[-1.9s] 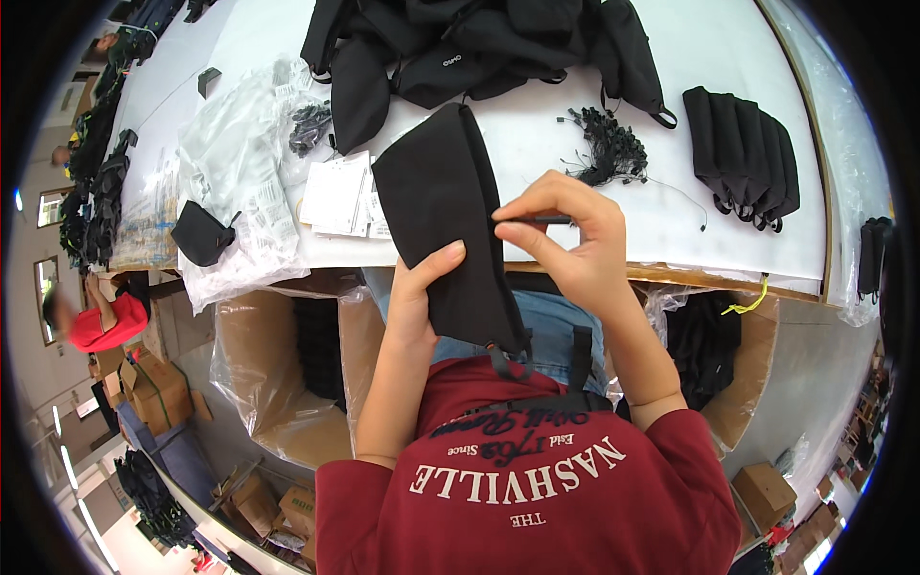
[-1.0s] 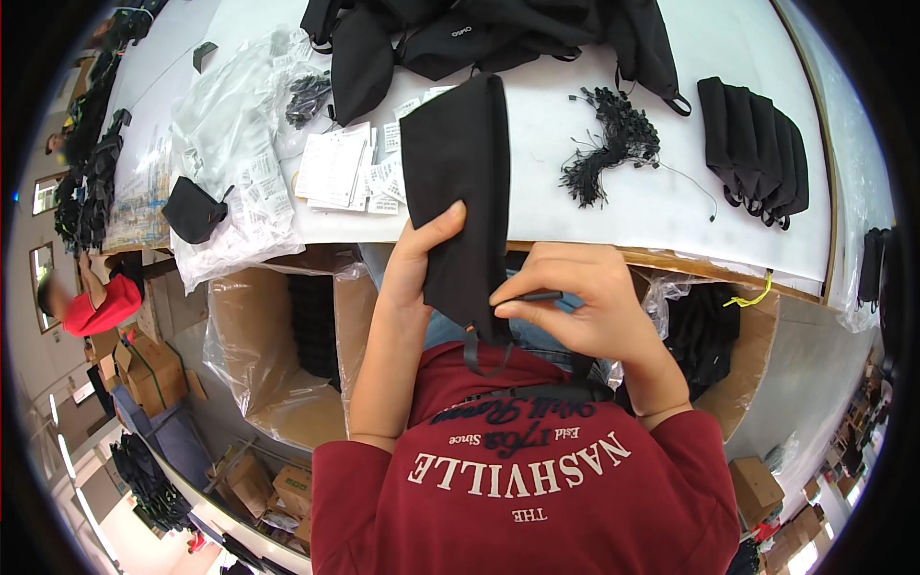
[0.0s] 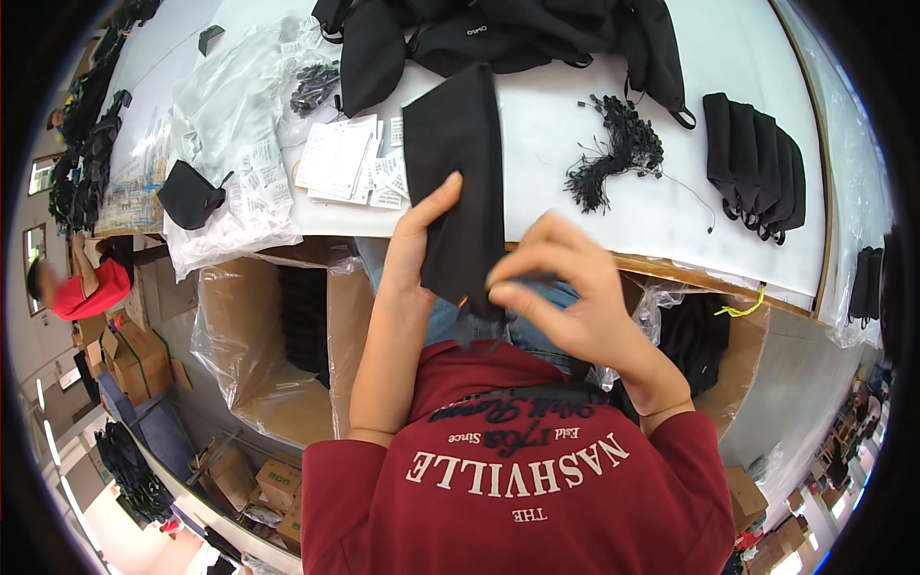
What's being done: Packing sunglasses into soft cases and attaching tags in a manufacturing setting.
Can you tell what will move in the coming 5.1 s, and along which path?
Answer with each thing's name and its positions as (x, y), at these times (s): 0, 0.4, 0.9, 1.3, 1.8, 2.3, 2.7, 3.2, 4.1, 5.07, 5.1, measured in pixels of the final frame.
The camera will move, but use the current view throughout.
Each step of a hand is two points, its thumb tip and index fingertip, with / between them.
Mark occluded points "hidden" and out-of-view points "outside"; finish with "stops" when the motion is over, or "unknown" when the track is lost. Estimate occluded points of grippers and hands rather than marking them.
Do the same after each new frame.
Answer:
black zippered soft case: (457, 187) (489, 184) (490, 207) (500, 211) (766, 155) (806, 184) (799, 194) (808, 199) stops
dark card hang tag: hidden hidden hidden hidden hidden hidden hidden (315, 144) (485, 208) (514, 233) (514, 233)
thin black tag string: (690, 191) (690, 191) (690, 191) (690, 191) (690, 191) (690, 191) (690, 191) (679, 185) (650, 181) (551, 214) (551, 214)
left hand: (450, 179)/(476, 173) (435, 200)/(465, 181) (440, 211)/(410, 164) (422, 202)/(409, 178) (364, 167)/(337, 145) (332, 163)/(290, 152) (330, 164)/(297, 151) (313, 151)/(293, 144) (513, 235)/(493, 185) (504, 241)/(520, 207) (505, 241)/(520, 208)
right hand: (505, 294)/(503, 272) (521, 255)/(499, 215) (567, 229)/(589, 174) (587, 218)/(585, 177) (769, 214)/(789, 199) (799, 220)/(817, 212) (794, 235)/(808, 215) (687, 200)/(693, 195) (646, 189)/(649, 197) (550, 228)/(551, 215) (550, 229)/(552, 216)

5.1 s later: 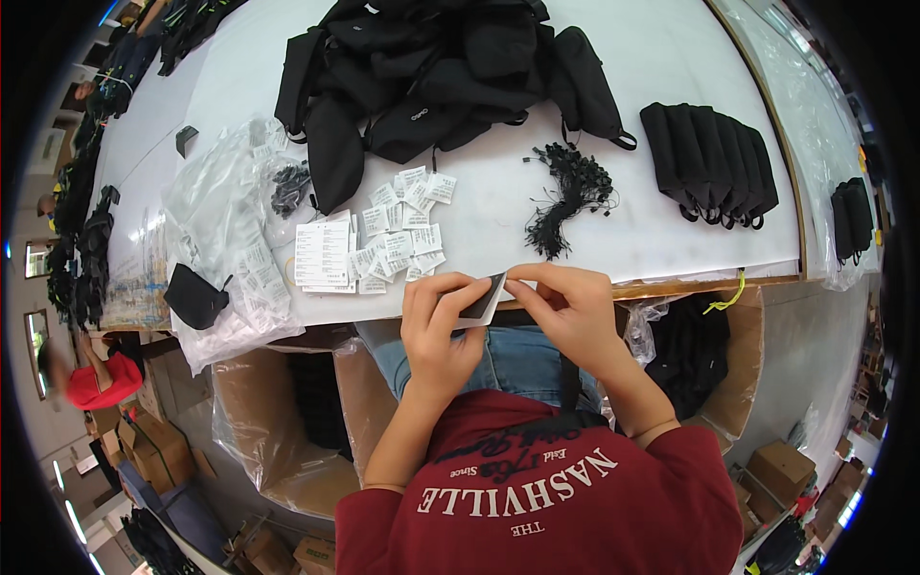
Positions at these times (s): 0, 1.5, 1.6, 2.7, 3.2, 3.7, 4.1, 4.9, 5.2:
black zippered soft case: (410, 128) (410, 128) (410, 128) (455, 137) (495, 206) (497, 214) (506, 217) (476, 221) (476, 221)
dark card hang tag: (482, 299) (485, 334) (485, 333) (489, 262) (495, 286) (501, 310) (524, 309) (515, 296) (520, 299)
thin black tag string: (509, 276) (493, 299) (493, 297) (503, 247) (517, 250) (514, 289) (519, 289) (519, 302) (519, 302)
left hand: (477, 306)/(481, 278) (485, 301)/(485, 300) (483, 300)/(483, 299) (423, 198)/(410, 191) (508, 278)/(506, 270) (500, 293)/(505, 278) (487, 278)/(485, 273) (507, 305)/(501, 298) (504, 305)/(499, 296)
right hand: (512, 288)/(511, 276) (502, 304)/(503, 295) (500, 303)/(502, 295) (501, 265)/(498, 269) (528, 255)/(528, 252) (521, 295)/(519, 288) (553, 280)/(559, 272) (522, 289)/(534, 297) (524, 289)/(534, 298)

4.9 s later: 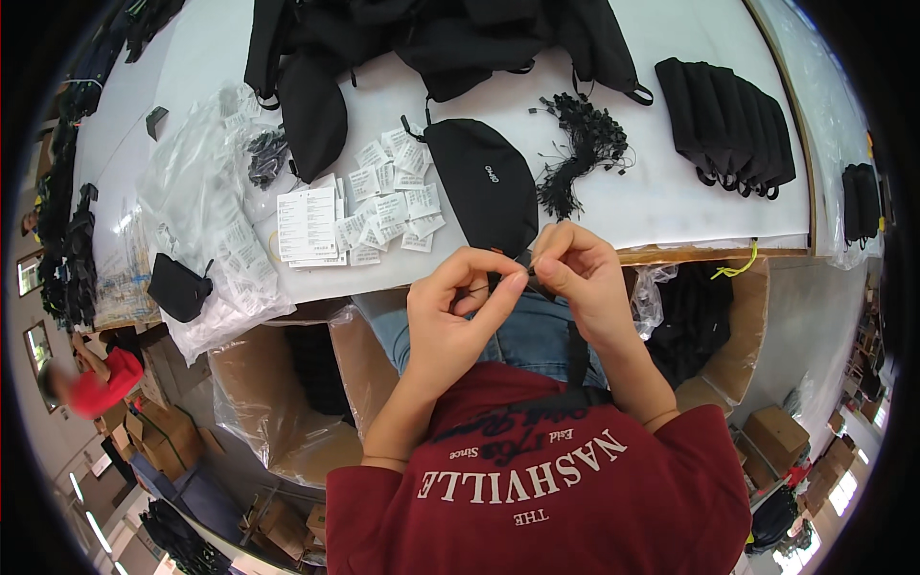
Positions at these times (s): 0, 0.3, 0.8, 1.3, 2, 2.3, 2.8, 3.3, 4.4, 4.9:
black zippered soft case: (484, 183) (484, 183) (484, 183) (484, 183) (502, 241) (492, 275) (494, 260) (482, 246) (494, 235) (513, 252)
dark card hang tag: (526, 269) (532, 272) (537, 263) (531, 289) hidden hidden hidden hidden (659, 295) (700, 201)
thin black tag string: (528, 270) (528, 271) (531, 296) hidden hidden hidden hidden hidden hidden (635, 209)
left hand: (518, 280)/(510, 272) (514, 280)/(508, 269) (525, 307)/(516, 285) (540, 333)/(537, 322) (480, 262)/(487, 231) (476, 299)/(488, 281) (474, 292)/(477, 278) (482, 275)/(500, 256) (509, 263)/(504, 247) (482, 281)/(476, 255)
right hand: (536, 264)/(548, 270) (538, 263)/(548, 272) (534, 311)/(549, 311) (496, 227)/(506, 221) (540, 249)/(535, 238) (536, 280)/(532, 268) (538, 236)/(541, 223) (549, 249)/(557, 229) (644, 309)/(643, 271) (702, 203)/(702, 201)

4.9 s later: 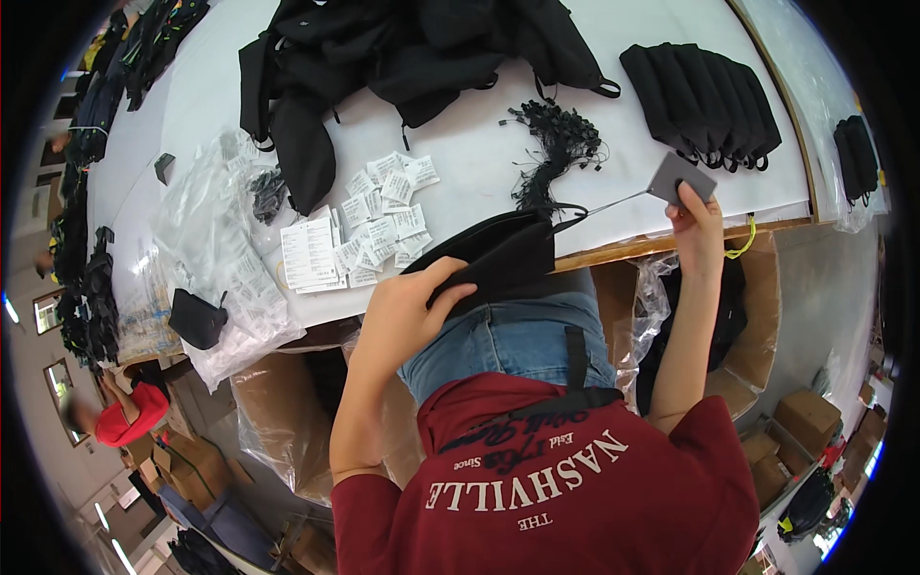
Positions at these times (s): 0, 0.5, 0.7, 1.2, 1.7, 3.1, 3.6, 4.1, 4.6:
black zippered soft case: (486, 257) (494, 289) (493, 288) (490, 287) (480, 302) (376, 259) (376, 250) (360, 262) (354, 266)
dark card hang tag: (680, 183) (569, 202) (609, 198) (560, 194) hidden hidden hidden hidden hidden
thin black tag string: (615, 203) (602, 225) (595, 236) hidden hidden hidden hidden hidden hidden
left hand: (468, 290)/(460, 266) (476, 319)/(468, 301) (478, 319)/(469, 303) (474, 323)/(469, 303) (479, 332)/(482, 314) (405, 264)/(398, 237) (372, 252)/(388, 229) (357, 271)/(361, 246) (345, 273)/(359, 245)
right hand: (681, 183)/(682, 182) (569, 185)/(545, 205) (610, 170)/(589, 190) (568, 175)/(552, 182) (492, 308)/(505, 288) (448, 280)/(441, 265) (468, 244)/(450, 235) (505, 257)/(489, 250) (483, 279)/(467, 262)

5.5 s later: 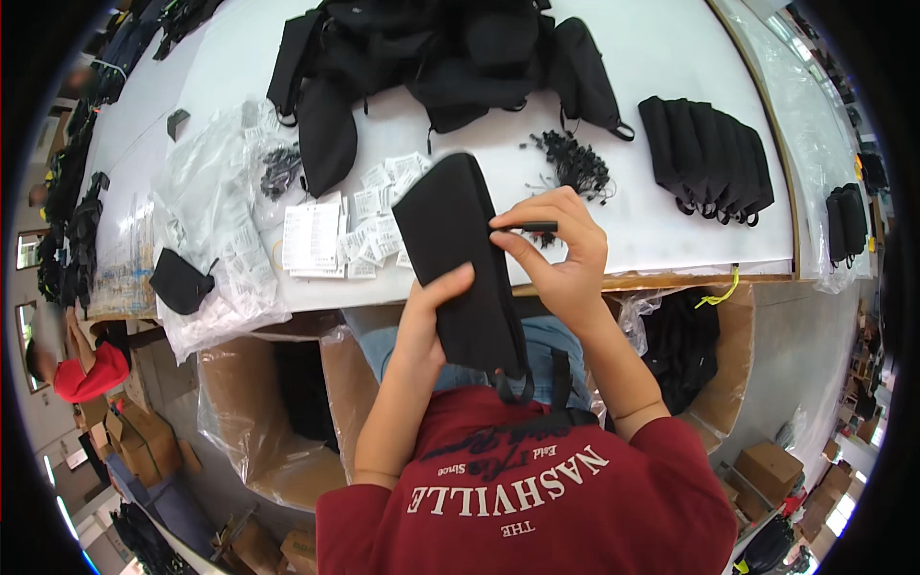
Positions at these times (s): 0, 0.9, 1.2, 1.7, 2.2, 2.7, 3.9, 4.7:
black zippered soft case: (463, 262) (413, 244) (433, 236) (467, 274) (475, 282) (494, 279) (649, 170) (762, 173)
left hand: (468, 271)/(471, 249) (395, 228)/(420, 235) (396, 231)/(428, 215) (405, 293)/(346, 237) (413, 297)/(395, 264) (422, 294)/(413, 256) (510, 307)/(518, 296) (317, 246)/(296, 227)
right hand: (500, 236)/(502, 223) (483, 331)/(481, 322) (511, 302)/(488, 266) (561, 286)/(538, 221) (549, 276)/(536, 243) (557, 288)/(542, 253) (700, 204)/(695, 198) (760, 213)/(772, 188)

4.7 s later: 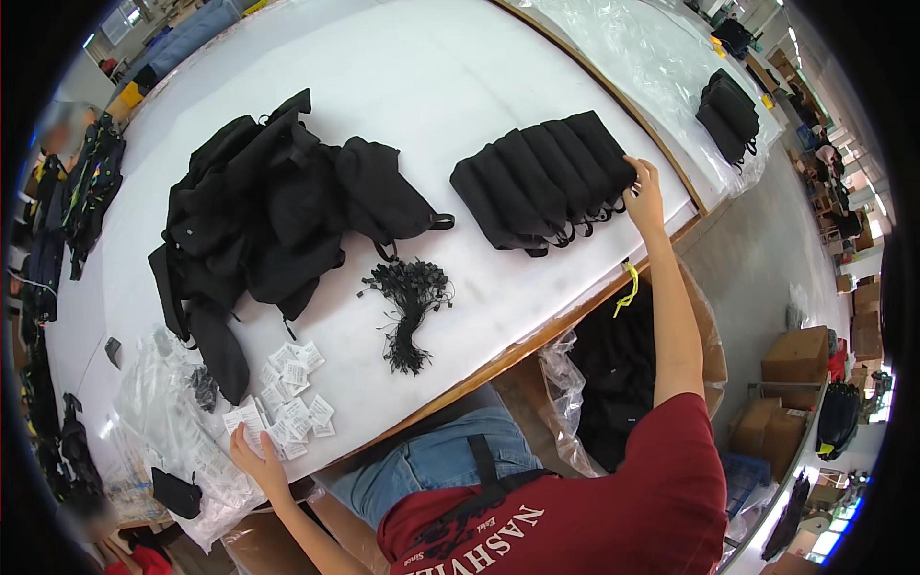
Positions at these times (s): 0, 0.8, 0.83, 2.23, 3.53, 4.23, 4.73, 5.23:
dark card hang tag: (244, 423) (239, 429) (239, 428) (337, 437) (384, 444) (392, 410) (391, 392) hidden
thin black tag string: hidden (466, 278) (472, 277) (340, 406) (370, 402) (393, 376) (391, 360) (380, 392)
black zippered soft case: (295, 282) (295, 282) (295, 282) (295, 282) (295, 282) (304, 273) (286, 339) (326, 373)
black zippered soft case: hidden hidden hidden hidden (296, 247) (296, 247) (289, 289) (320, 332)
left hand: (261, 435)/(239, 425) (234, 433)/(233, 433) (234, 432)/(232, 432) (339, 429)/(315, 403) (364, 293)/(355, 278) (365, 272)/(354, 262) (351, 337)/(343, 336) (366, 398)/(365, 389)
right hand: (629, 187)/(627, 156) (476, 273)/(483, 279) (486, 271)/(493, 277) (339, 412)/(339, 401) (380, 403)/(385, 410) (400, 381)/(403, 383) (395, 370)/(396, 370) (382, 399)/(378, 389)

